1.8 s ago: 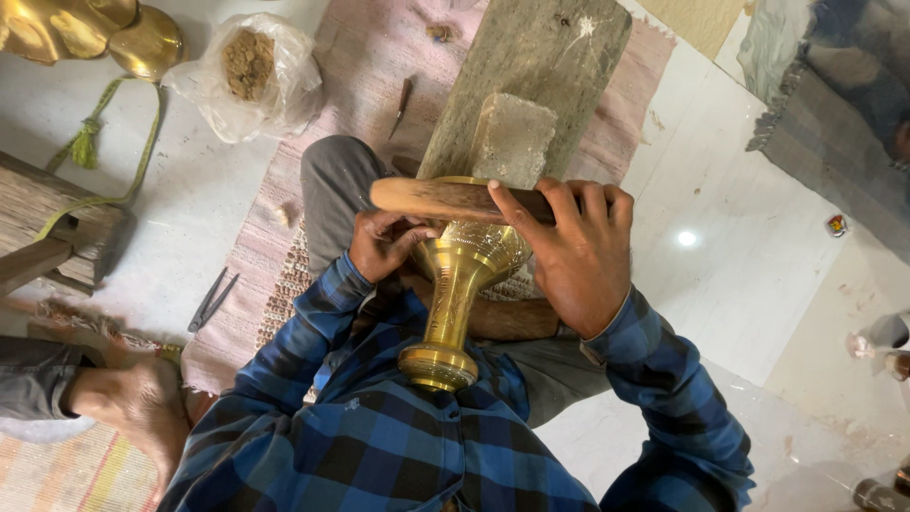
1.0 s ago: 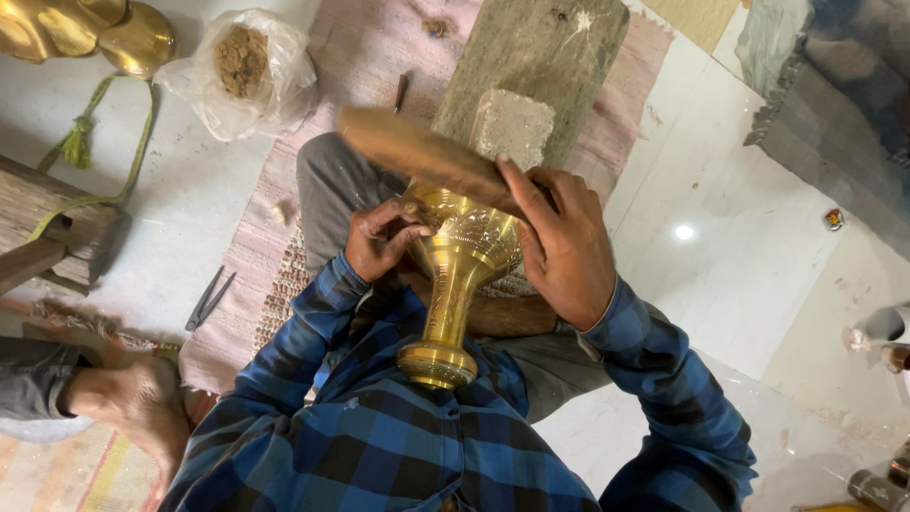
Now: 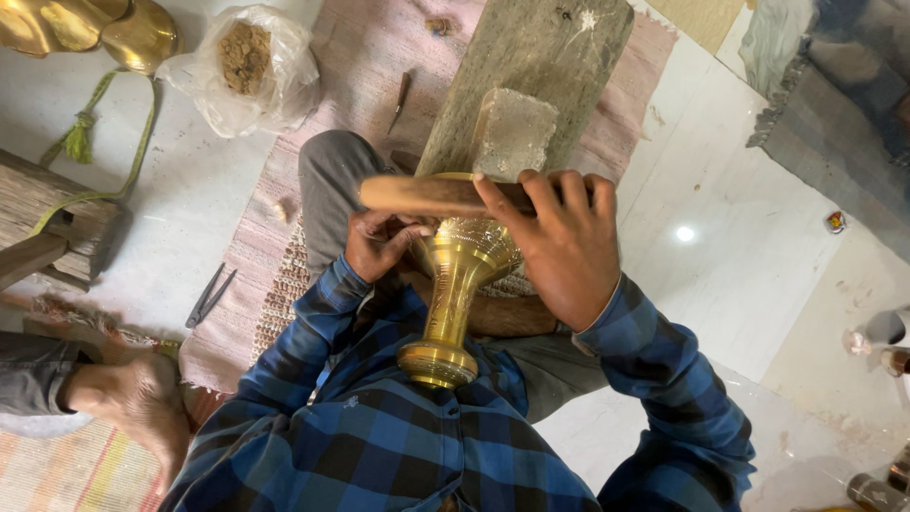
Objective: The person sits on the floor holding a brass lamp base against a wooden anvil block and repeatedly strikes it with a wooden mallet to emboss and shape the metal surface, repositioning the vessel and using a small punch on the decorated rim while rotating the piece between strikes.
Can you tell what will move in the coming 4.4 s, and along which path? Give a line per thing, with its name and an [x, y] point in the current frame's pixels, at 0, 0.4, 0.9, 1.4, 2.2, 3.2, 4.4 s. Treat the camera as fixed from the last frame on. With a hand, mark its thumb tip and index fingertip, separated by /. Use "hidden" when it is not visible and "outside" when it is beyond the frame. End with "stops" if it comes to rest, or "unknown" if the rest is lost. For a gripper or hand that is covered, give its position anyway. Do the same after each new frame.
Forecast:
flat wooden mallet stick: [466, 198] [468, 194] [506, 188] [528, 190] [531, 263] [543, 308] [574, 351]
small metal punch: hidden [409, 216] [440, 213] [443, 215] [494, 206] [504, 266] [503, 267]
left hand: [428, 227]/[428, 214] [424, 222]/[420, 205] [451, 229]/[457, 201] [450, 235]/[457, 207] [492, 232]/[515, 211] [481, 264]/[506, 271] [485, 265]/[511, 269]
right hand: [532, 215]/[480, 178] [542, 227]/[509, 184] [566, 243]/[560, 192] [570, 235]/[589, 189] [516, 306]/[548, 272] [529, 323]/[566, 306] [540, 331]/[570, 327]

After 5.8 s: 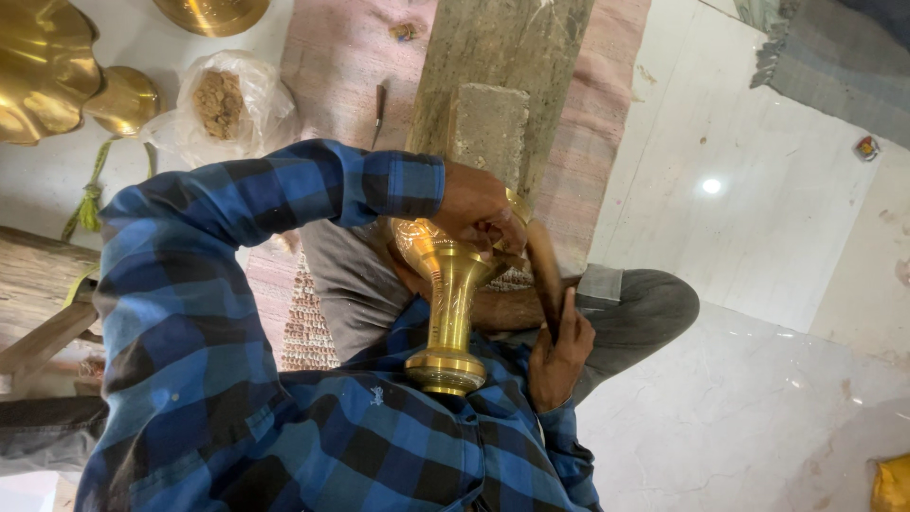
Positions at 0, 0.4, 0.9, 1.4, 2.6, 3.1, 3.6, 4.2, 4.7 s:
flat wooden mallet stick: [547, 277] [619, 367] [549, 280] [558, 277] [538, 290] [566, 286] [536, 290] [580, 303] [564, 294]
small metal punch: [506, 256] [504, 257] [525, 227] [533, 241] [530, 246] [532, 251] [533, 250] [529, 260] [528, 262]
left hand: [483, 264]/[496, 254] [485, 254]/[514, 259] [507, 239]/[538, 223] [514, 252]/[545, 234] [509, 256]/[544, 240] [510, 260]/[537, 248] [514, 260]/[544, 245] [507, 266]/[529, 260] [509, 268]/[533, 264]
right hand: [543, 328]/[570, 290] [576, 341]/[626, 345] [534, 322]/[566, 286] [546, 323]/[576, 285] [543, 334]/[563, 287] [550, 329]/[584, 296] [534, 337]/[553, 290] [545, 329]/[586, 305] [538, 337]/[576, 303]

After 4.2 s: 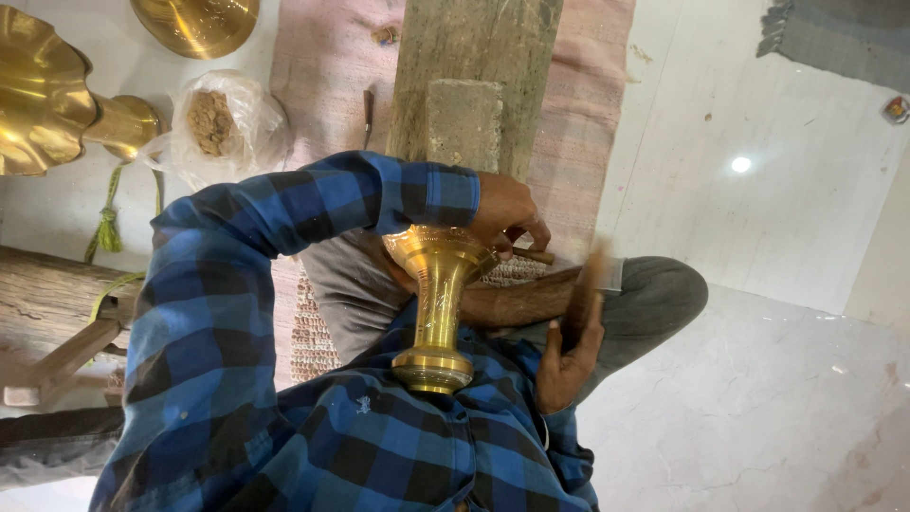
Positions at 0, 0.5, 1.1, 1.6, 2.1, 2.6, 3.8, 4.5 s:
flat wooden mallet stick: [586, 296] [569, 287] [617, 314] [567, 286] [606, 311] [535, 271] [624, 86] [571, 169]
small metal punch: [529, 255] [528, 257] [528, 258] [529, 256] [526, 259] [509, 156] [493, 176] [493, 181]
left hand: [506, 262]/[530, 254] [508, 264]/[533, 259] [505, 266]/[537, 257] [511, 265]/[535, 254] [507, 267]/[539, 257] [501, 176]/[520, 142] [490, 203]/[498, 158] [489, 208]/[491, 162]
right hand: [551, 323]/[592, 297] [545, 332]/[581, 295] [564, 323]/[613, 309] [540, 321]/[577, 288] [560, 326]/[612, 310] [531, 318]/[553, 276] [620, 171]/[645, 96] [616, 208]/[591, 153]

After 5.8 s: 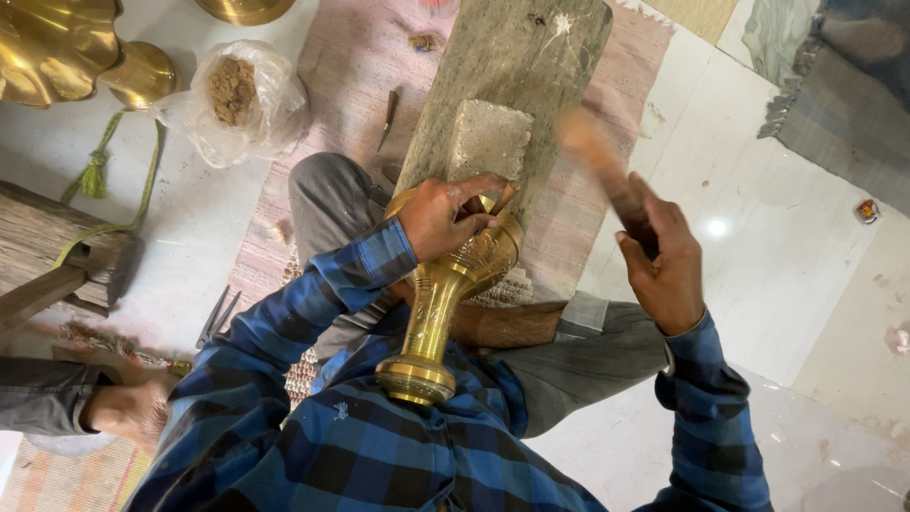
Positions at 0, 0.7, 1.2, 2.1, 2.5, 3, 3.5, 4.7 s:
flat wooden mallet stick: [613, 182] [559, 230] [586, 180] [600, 151] [592, 173] [597, 174] [617, 168] [628, 180]
small metal punch: [502, 201] [485, 194] [491, 188] [505, 184] [507, 192] [509, 190] [510, 192] [517, 193]
right hand: [620, 237]/[641, 176] [592, 274]/[587, 225] [615, 236]/[618, 178] [602, 216]/[630, 158] [604, 225]/[618, 172] [601, 231]/[621, 177] [606, 231]/[637, 179] [601, 244]/[635, 192]

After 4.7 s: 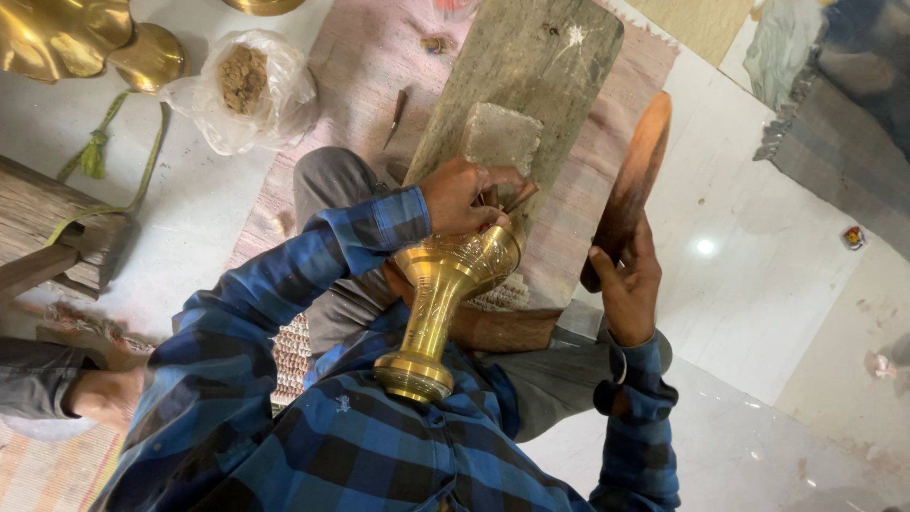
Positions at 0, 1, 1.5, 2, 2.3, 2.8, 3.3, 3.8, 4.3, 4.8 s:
flat wooden mallet stick: [628, 192] [627, 231] [632, 247] [635, 261] [573, 264] [575, 266] [572, 272] [570, 284] [576, 294] [594, 301]
small metal punch: [519, 199] [523, 212] [523, 218] [523, 225] [523, 227] [522, 229] [520, 232] [517, 243] stops
left hand: [503, 224]/[521, 183] [511, 235]/[542, 192] [508, 236]/[541, 198] [500, 238]/[535, 211] [499, 238]/[532, 218] [497, 241]/[533, 221] [495, 241]/[532, 222] [493, 241]/[530, 237] [492, 243]/[525, 237] [492, 253]/[532, 242]
right hand: [599, 254]/[635, 204] [588, 284]/[625, 249] [587, 293]/[633, 262] [584, 302]/[635, 270] [570, 314]/[595, 272] [568, 322]/[597, 278] [561, 324]/[593, 283] [551, 323]/[589, 293] [549, 326]/[588, 300] [541, 329]/[592, 313]

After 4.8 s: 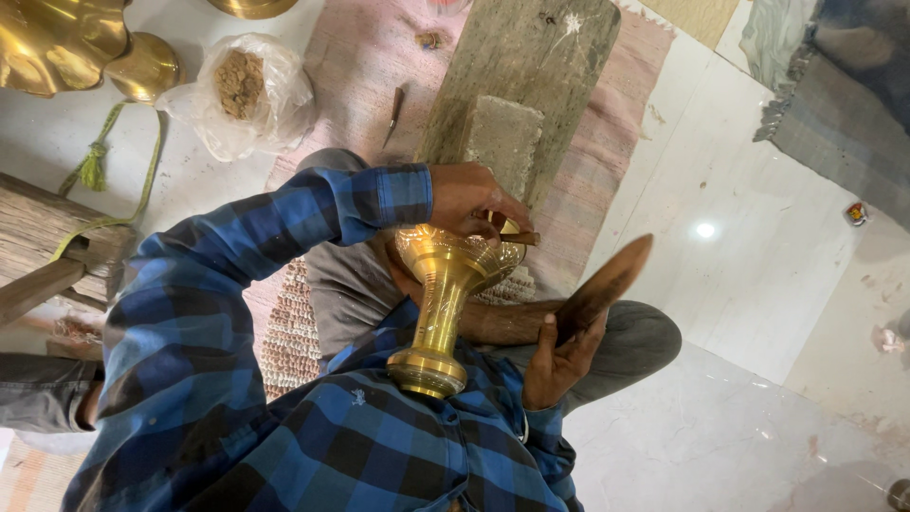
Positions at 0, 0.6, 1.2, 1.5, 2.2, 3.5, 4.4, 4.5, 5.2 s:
flat wooden mallet stick: [600, 290] [603, 295] [616, 296] [625, 307] [611, 320] [547, 285] [583, 320] [562, 313] [595, 327]
small metal punch: [518, 239] [515, 241] [518, 239] [515, 241] [508, 245] [502, 249] stops
left hand: [497, 247]/[537, 234] [493, 247]/[531, 233] [495, 247]/[533, 233] [493, 245]/[532, 235] [486, 244]/[525, 240] [479, 248]/[518, 243] stops
right hand: [549, 320]/[599, 302] [554, 321]/[603, 304] [569, 324]/[620, 306] [566, 324]/[626, 317] [559, 333]/[619, 329] [533, 329]/[564, 301] [548, 331]/[592, 324] [536, 328]/[567, 315] [545, 330]/[585, 322]

